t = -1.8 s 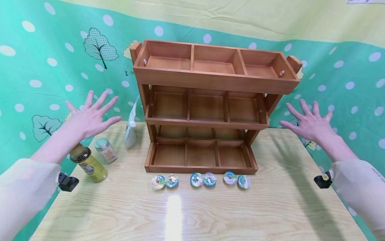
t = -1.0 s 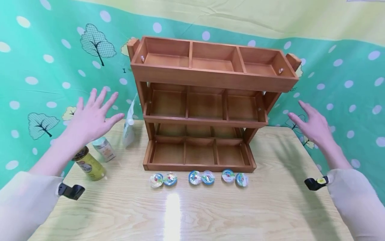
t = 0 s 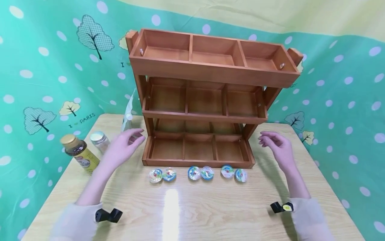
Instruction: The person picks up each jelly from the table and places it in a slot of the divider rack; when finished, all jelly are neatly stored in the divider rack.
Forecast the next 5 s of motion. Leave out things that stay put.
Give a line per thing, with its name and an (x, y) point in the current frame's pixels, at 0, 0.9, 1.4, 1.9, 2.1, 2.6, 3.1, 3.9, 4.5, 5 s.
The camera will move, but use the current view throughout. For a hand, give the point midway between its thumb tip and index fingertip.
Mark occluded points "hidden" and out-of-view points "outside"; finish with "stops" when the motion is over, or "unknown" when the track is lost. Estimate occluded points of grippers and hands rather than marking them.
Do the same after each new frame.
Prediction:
small jelly cup with blue lid: (241, 175) (241, 175) (241, 175) (252, 169) (249, 160) (214, 143) (185, 138) (160, 140) stops
left hand: (140, 133) (145, 148) unknown
right hand: (263, 136) (239, 173) (236, 179) (247, 171) (244, 162) (208, 146) (178, 140) (154, 142) (154, 144) (167, 140)

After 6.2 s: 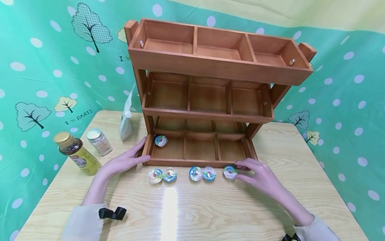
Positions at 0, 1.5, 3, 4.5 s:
small jelly cup with blue lid: (230, 173) (214, 154) (171, 148) (172, 149)
right hand: (234, 173) (210, 156) (166, 150) (186, 150)

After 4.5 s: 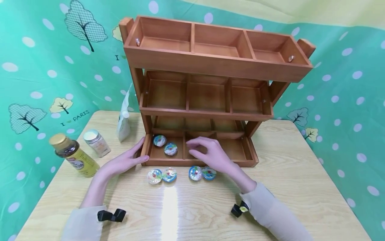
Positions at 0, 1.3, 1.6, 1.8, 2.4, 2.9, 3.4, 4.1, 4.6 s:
small jelly cup with blue lid: (209, 173) (209, 173) (208, 173) (208, 173) (218, 164) (213, 155) (198, 148) (192, 141) (191, 141)
right hand: (186, 149) (208, 174) (205, 175) (205, 175) (213, 166) (208, 157) (194, 150) (187, 142) (186, 142)

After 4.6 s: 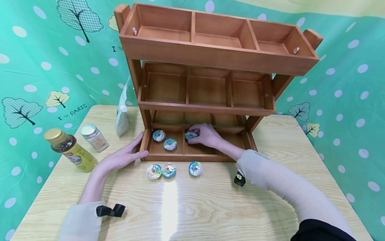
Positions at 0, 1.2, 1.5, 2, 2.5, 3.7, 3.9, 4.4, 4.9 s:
small jelly cup with blue lid: (196, 169) (196, 169) (196, 169) (195, 169) (195, 170) (212, 142) (213, 139) (211, 137) (202, 141)
right hand: (185, 137) (195, 157) (190, 169) (189, 171) (190, 173) (204, 144) (207, 140) (205, 137) (197, 143)

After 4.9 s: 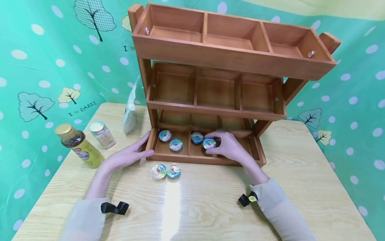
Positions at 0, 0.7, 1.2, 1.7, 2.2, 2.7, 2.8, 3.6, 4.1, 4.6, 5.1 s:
small jelly cup with blue lid: (173, 171) (173, 171) (173, 171) (173, 171) (173, 171) (173, 171) (173, 171) (173, 171) (175, 173) (183, 160) (205, 152)
right hand: (203, 145) (204, 148) (205, 147) (204, 141) (188, 134) (170, 159) (168, 164) (167, 173) (169, 174) (177, 164) (201, 154)

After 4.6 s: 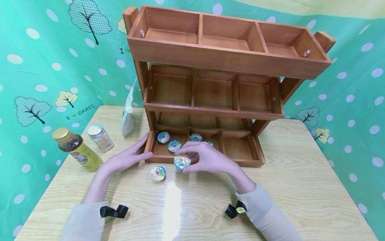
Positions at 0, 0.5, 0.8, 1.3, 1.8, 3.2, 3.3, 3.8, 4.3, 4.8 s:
small jelly cup with blue lid: (182, 161) (204, 153) (220, 142) (231, 134) (233, 136) (228, 140) stops
right hand: (175, 166) (199, 155) (216, 143) (227, 135) (229, 136) (226, 141) (226, 141) (226, 140) (220, 132) (170, 143)

